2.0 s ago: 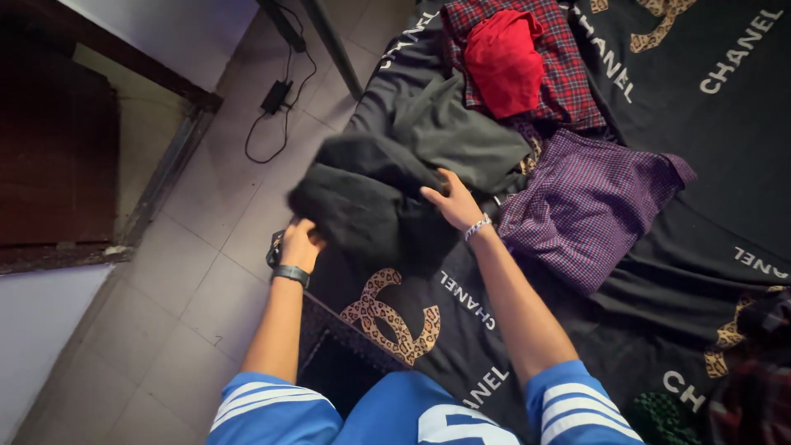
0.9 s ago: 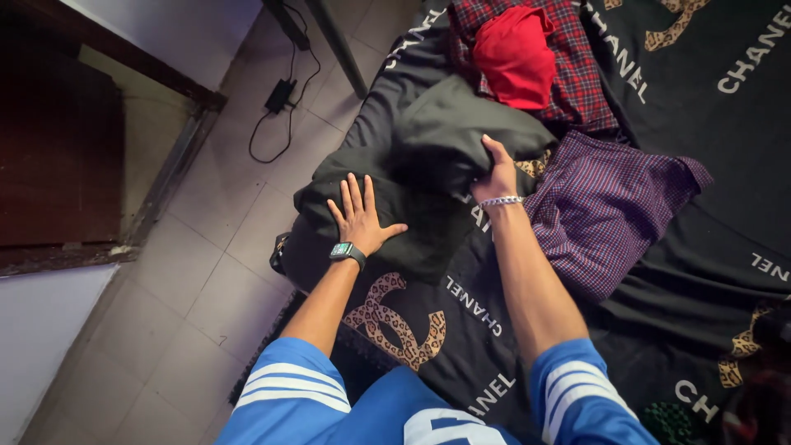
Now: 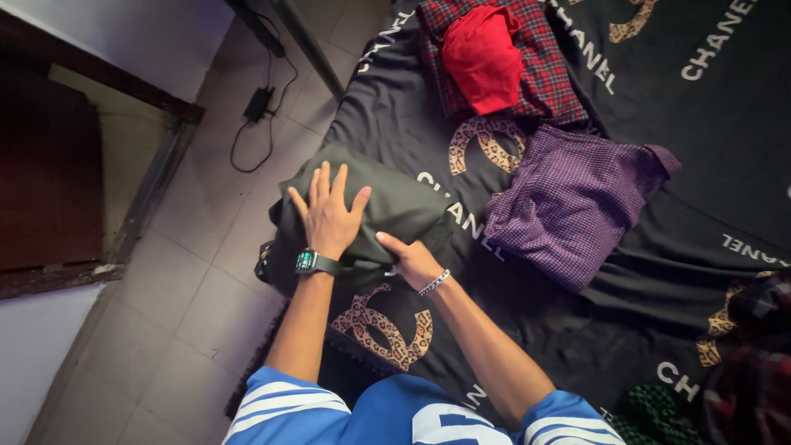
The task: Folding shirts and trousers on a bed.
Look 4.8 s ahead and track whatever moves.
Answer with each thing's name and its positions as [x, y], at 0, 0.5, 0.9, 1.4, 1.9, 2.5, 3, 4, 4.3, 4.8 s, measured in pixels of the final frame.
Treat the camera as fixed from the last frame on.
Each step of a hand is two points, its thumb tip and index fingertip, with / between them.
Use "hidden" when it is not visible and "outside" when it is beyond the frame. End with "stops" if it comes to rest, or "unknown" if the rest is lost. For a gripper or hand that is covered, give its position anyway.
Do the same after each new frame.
purple checked shirt: [578, 201] [578, 201] [570, 194] [578, 183] [570, 183] [566, 187] [569, 191] [584, 191] [643, 183] [578, 213]
red garment: [483, 58] [483, 58] [483, 58] [468, 50] [473, 45] [437, 81] [446, 129] [469, 139] stops
red tartan folded garment: [534, 68] [534, 68] [534, 68] [521, 43] [519, 42] [481, 88] [468, 104] stops
left hand: [366, 193]/[341, 166] [373, 208]/[341, 178] [416, 158]/[399, 135] [456, 60]/[425, 79] [471, 45]/[451, 58] [424, 97]/[413, 95] [421, 131]/[395, 128] [537, 199]/[525, 187] [584, 227]/[592, 208] [555, 247]/[562, 242]
right hand: [385, 233]/[380, 238] [486, 226]/[483, 232] [531, 209]/[528, 219] [528, 208]/[524, 214] [524, 212]/[525, 219] [527, 213]/[521, 220] [527, 211]/[521, 218] [564, 230]/[557, 235] [627, 257]/[604, 221] [560, 252]/[549, 249]

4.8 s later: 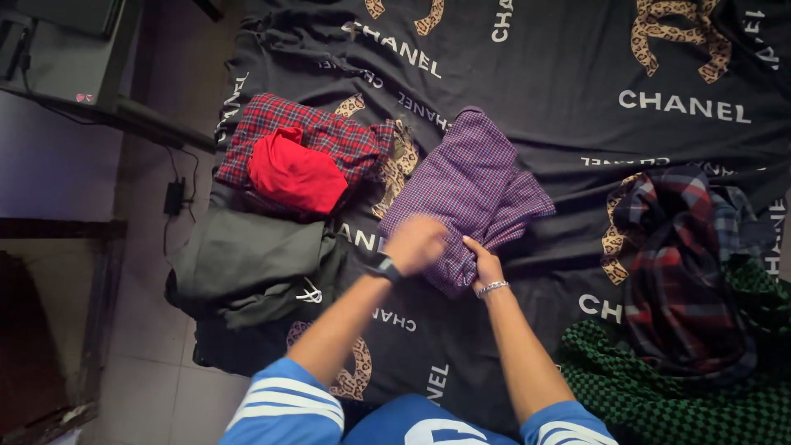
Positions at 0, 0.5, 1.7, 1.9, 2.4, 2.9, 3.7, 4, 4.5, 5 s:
purple checked shirt: [467, 198] [470, 204] [317, 168] [327, 169] stops
red garment: [297, 171] [309, 175] [201, 166] [206, 122] [272, 144] [263, 156] stops
green checked garment: [661, 396] [661, 396] [661, 396] [661, 396] [661, 396] [661, 396] [707, 385] outside outside [588, 399]
blue and red plaid shirt: [687, 272] [687, 272] [687, 272] [687, 272] [687, 272] [687, 272] [678, 249] [684, 289] [592, 320] [538, 271]
left hand: [436, 239]/[441, 232] [309, 182]/[260, 159] [192, 189]/[174, 166] [212, 152]/[196, 142] [281, 174]/[241, 193] [424, 251]/[424, 224] [494, 300]/[507, 287] [523, 345]/[530, 326] [555, 376]/[552, 328] [588, 340]/[589, 307]
right hand: [466, 239]/[460, 239] [471, 239]/[470, 233] [329, 199]/[328, 160] [326, 198]/[331, 164] [390, 261]/[391, 242] [659, 311]/[708, 306] [624, 350]/[660, 338] [643, 363]/[659, 359] [654, 415]/[662, 406] [590, 373]/[602, 352]

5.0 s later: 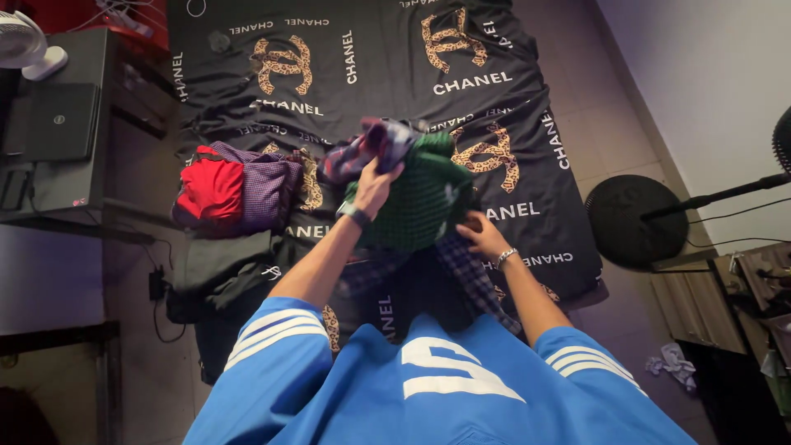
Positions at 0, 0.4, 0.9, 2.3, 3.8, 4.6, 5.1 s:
green checked garment: [414, 198] [487, 122] [488, 186] [375, 208] [366, 240] [368, 248] [371, 222]
blue and red plaid shirt: [371, 151] [414, 69] [471, 205] stops
left hand: [400, 166]/[399, 153] [435, 102]/[439, 93] [422, 221]/[421, 206] [322, 173]/[324, 186] [377, 190]/[384, 172] [382, 199]/[384, 174] [347, 180]/[359, 164]
right hand: [461, 226]/[468, 215] [531, 162]/[529, 143] [470, 205]/[473, 206] [418, 181]/[415, 167] [400, 188]/[396, 173] [384, 220]/[394, 177] [415, 185]/[417, 183]

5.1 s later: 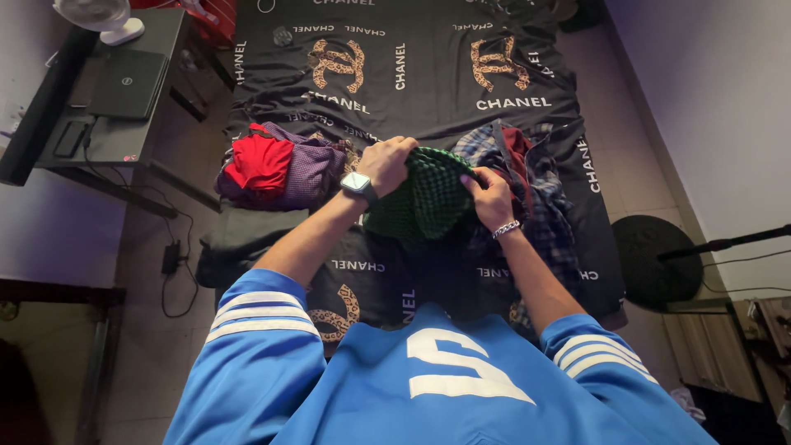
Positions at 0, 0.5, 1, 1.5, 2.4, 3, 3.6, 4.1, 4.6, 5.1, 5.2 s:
green checked garment: [420, 198] [432, 218] [420, 226] [410, 187] [413, 210] [417, 142] [381, 212] [382, 202] [387, 218] stops
blue and red plaid shirt: [525, 192] [525, 192] [525, 192] [525, 192] [525, 192] [525, 192] [525, 192] [525, 192] [507, 134] [540, 158] [544, 160]
left hand: [402, 159]/[416, 146] [442, 201]/[450, 164] [435, 184]/[435, 164] [399, 138]/[395, 123] [389, 183]/[370, 160] [339, 100]/[341, 88] [389, 267]/[394, 241] [389, 225]/[379, 212] [389, 227]/[374, 212] stops
right hand: [462, 176]/[463, 176] [463, 164]/[460, 166] [450, 172]/[449, 174] [451, 201]/[454, 195] [479, 156]/[480, 160] [514, 98]/[514, 98] [392, 246]/[386, 240] [428, 210]/[428, 202] [451, 218]/[450, 188] [529, 213]/[516, 202] [535, 213]/[522, 203]

